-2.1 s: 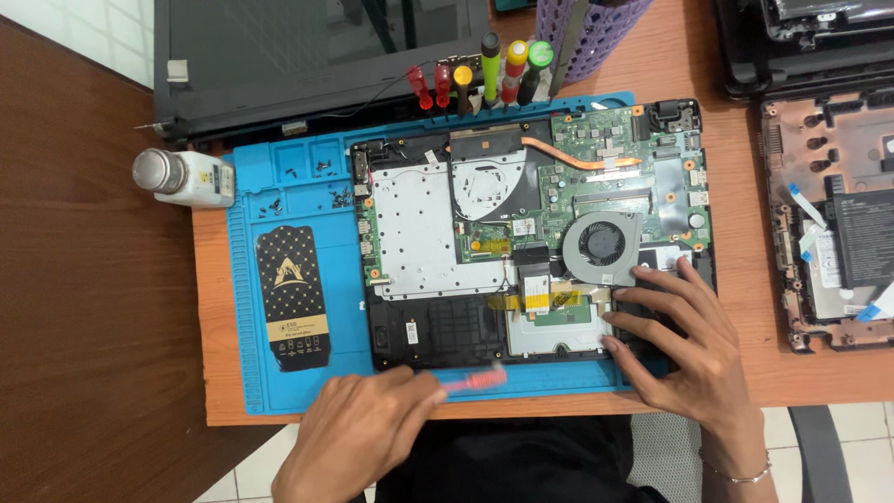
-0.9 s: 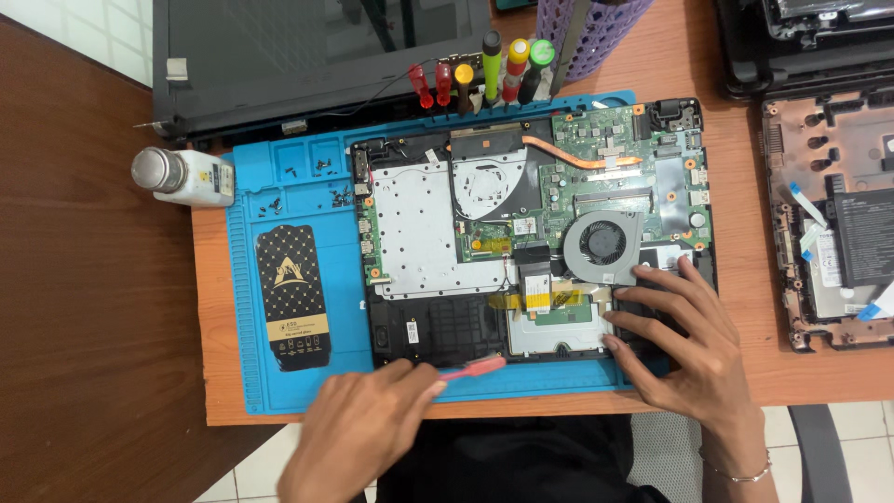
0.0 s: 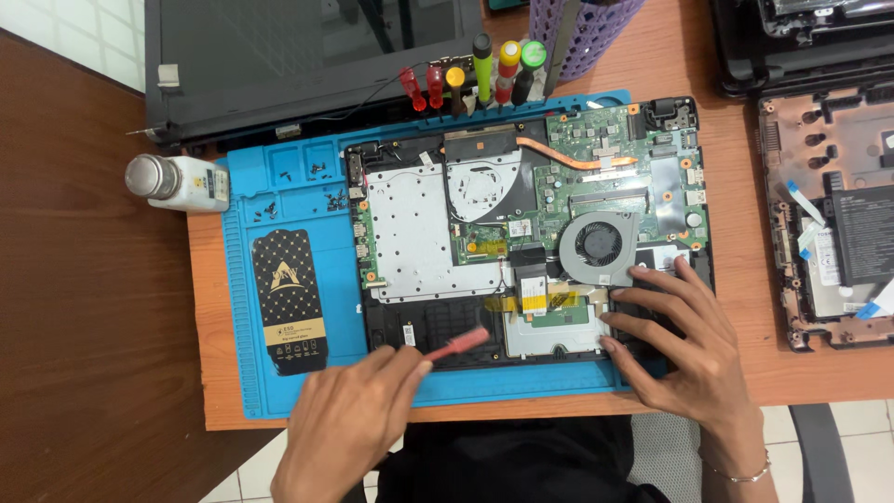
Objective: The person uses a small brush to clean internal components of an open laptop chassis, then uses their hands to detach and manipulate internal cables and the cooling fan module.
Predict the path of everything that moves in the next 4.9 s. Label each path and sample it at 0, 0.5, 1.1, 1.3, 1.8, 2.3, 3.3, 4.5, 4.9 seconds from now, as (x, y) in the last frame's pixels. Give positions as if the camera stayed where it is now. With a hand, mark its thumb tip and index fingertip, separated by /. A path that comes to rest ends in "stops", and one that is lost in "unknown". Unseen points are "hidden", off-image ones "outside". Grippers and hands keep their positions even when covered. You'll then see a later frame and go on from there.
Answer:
pink toothbrush: (447, 349) (472, 346) (507, 389) (498, 371) (487, 361) (488, 400) (499, 392) (522, 345) (558, 354)
left hand: (419, 365)/(406, 375) (446, 366)/(431, 367) (479, 400)/(458, 402) (462, 390)/(460, 381) (459, 381)/(442, 379) (459, 412)/(434, 416) (469, 407)/(454, 399) (492, 368)/(480, 362) (510, 374)/(525, 361)
right hand: (608, 338)/(610, 325) (607, 338)/(606, 321) (608, 338)/(607, 320) (607, 339)/(606, 320) (608, 338)/(607, 321) (607, 338)/(606, 321) (606, 340)/(606, 323) (661, 344)/(657, 325) (681, 344)/(683, 320)

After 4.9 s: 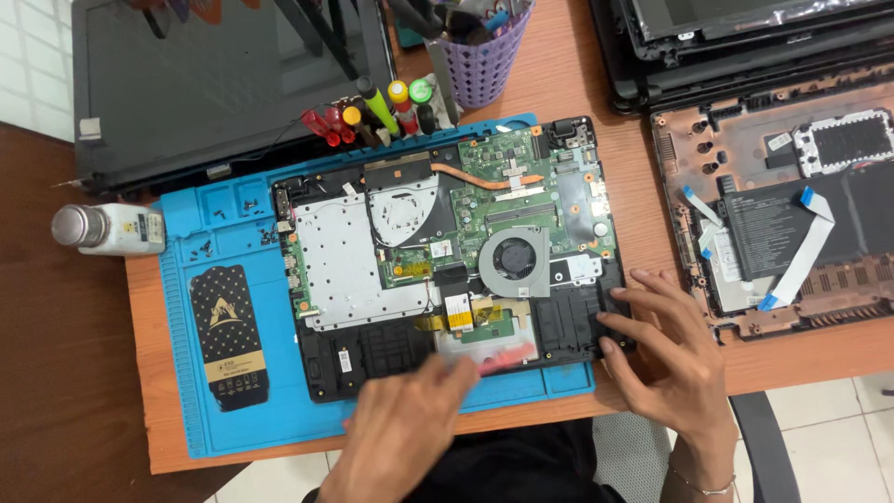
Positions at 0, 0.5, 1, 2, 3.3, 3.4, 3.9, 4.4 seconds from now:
pink toothbrush: (492, 365) (513, 343) (530, 358) (542, 305) (512, 319) (524, 323) (510, 324) (519, 339)
left hand: (447, 389)/(461, 375) (472, 372)/(470, 362) (489, 378)/(492, 361) (511, 326)/(506, 316) (483, 341)/(471, 329) (496, 342)/(482, 329) (477, 350)/(468, 340) (487, 355)/(469, 356)
right hand: (606, 344)/(604, 322) (612, 353)/(617, 315) stops

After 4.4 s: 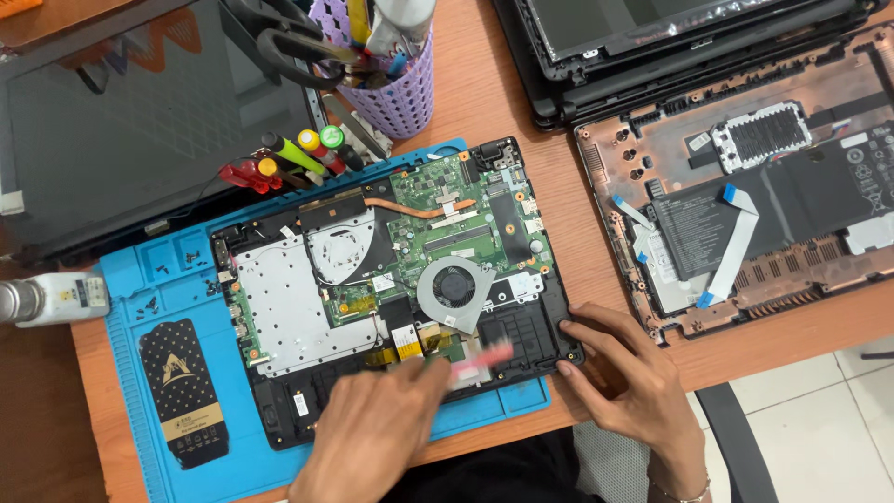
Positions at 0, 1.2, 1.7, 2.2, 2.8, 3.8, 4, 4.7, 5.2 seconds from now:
pink toothbrush: (472, 363) (502, 386) (496, 392) (517, 386) (551, 380) (560, 366) (542, 361) (554, 383) (537, 339)
left hand: (441, 384)/(424, 387) (449, 410)/(465, 384) (454, 415)/(454, 396) (465, 410)/(482, 387) (494, 406)/(511, 386) (508, 394)/(511, 372) (511, 382)/(490, 378) (501, 404)/(510, 380) (505, 359)/(482, 355)
right hand: (565, 367)/(569, 325) (599, 368)/(570, 325) (602, 367)/(569, 325) (606, 360)/(572, 325) (631, 377)/(598, 299) (631, 375)/(609, 296) stops

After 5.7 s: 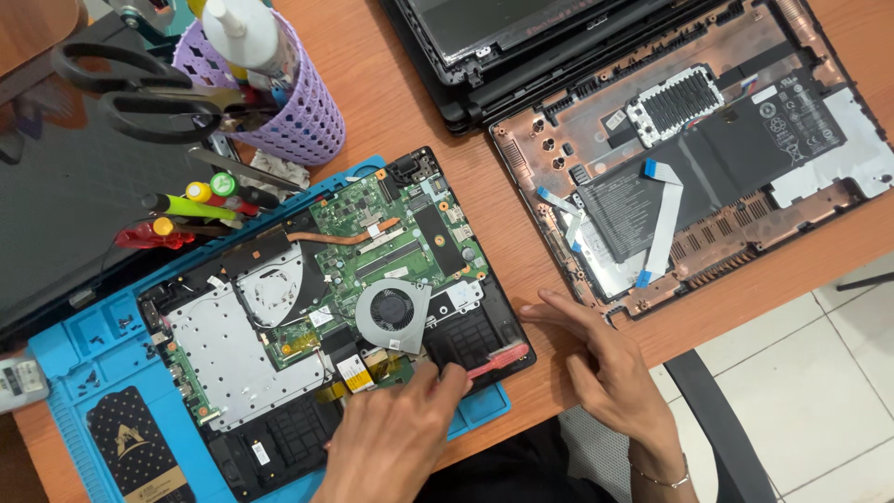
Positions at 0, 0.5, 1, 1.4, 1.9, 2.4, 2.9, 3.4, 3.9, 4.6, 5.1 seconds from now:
pink toothbrush: (487, 366) (484, 344) (501, 380) (495, 376) (497, 390) (502, 394) (514, 384) (500, 378) (503, 382) (508, 394) (502, 376)
left hand: (434, 393)/(438, 376) (455, 372)/(439, 365) (450, 414)/(457, 385) (450, 412)/(451, 390) (451, 422)/(454, 395) (455, 424)/(459, 398) (469, 420)/(473, 390) (454, 419)/(458, 385) (457, 419)/(461, 388) (463, 425)/(465, 395) (467, 421)/(464, 379)

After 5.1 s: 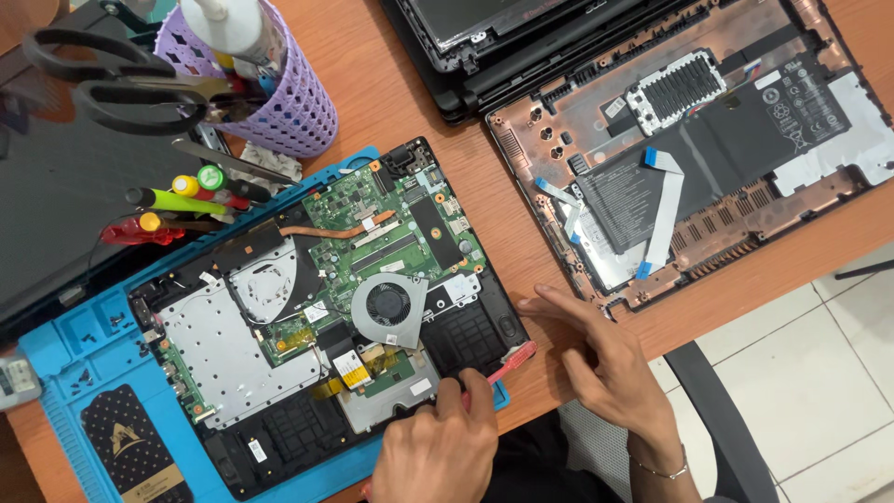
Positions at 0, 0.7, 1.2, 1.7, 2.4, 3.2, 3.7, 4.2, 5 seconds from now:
pink toothbrush: (500, 370) (508, 395) (487, 371) (463, 301) (461, 277) (439, 252) (447, 248) (459, 213) hidden
left hand: (466, 416)/(462, 373) (465, 426)/(464, 394) (460, 398)/(440, 376) (405, 341)/(420, 315) (402, 330)/(419, 293) (391, 304)/(407, 254) (400, 292)/(413, 246) (415, 249)/(413, 239) (443, 253)/(444, 255)
right hand: (577, 352)/(545, 288) (576, 354)/(542, 291) (571, 355)/(540, 292) (532, 339)/(523, 295) (510, 333)/(510, 318) (497, 307)/(487, 264) stops

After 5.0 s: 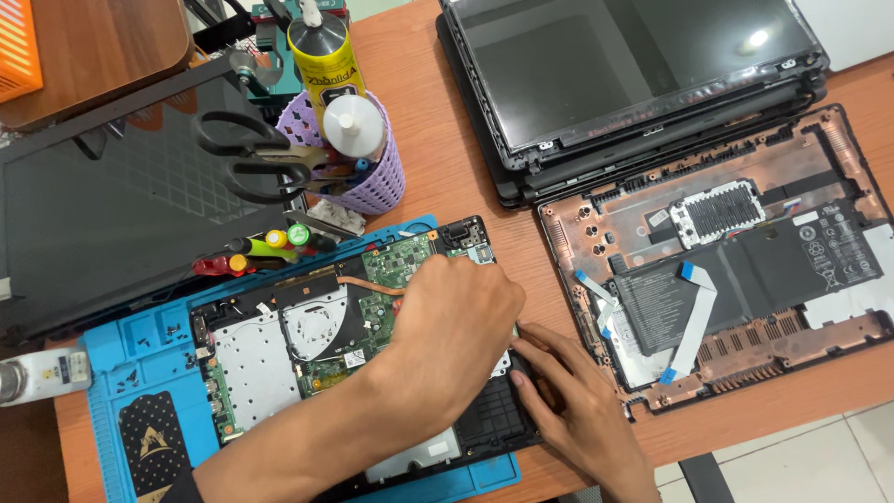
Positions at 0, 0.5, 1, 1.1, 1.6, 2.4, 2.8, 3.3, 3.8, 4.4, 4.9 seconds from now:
pink toothbrush: hidden hidden (510, 278) (508, 273) (507, 275) (506, 278) (503, 281) (463, 286) (469, 297) (488, 344) (493, 370)
left hand: (477, 327)/(478, 329) (475, 330)/(478, 331) (500, 288)/(468, 309) (502, 284)/(470, 303) (476, 293)/(477, 298) (485, 292)/(474, 300) (484, 287)/(466, 298) (413, 313)/(424, 296) (424, 328)/(433, 302) (430, 377)/(445, 354) (431, 411)/(451, 374)
right hand: (517, 378)/(515, 337) (517, 378)/(516, 337) (517, 378)/(514, 338) (517, 378)/(514, 338) (517, 378)/(515, 337) (516, 380)/(514, 337) (516, 379)/(514, 336) (518, 378)/(514, 337) (519, 379)/(513, 338) (526, 374)/(520, 343) (541, 365)/(538, 353)

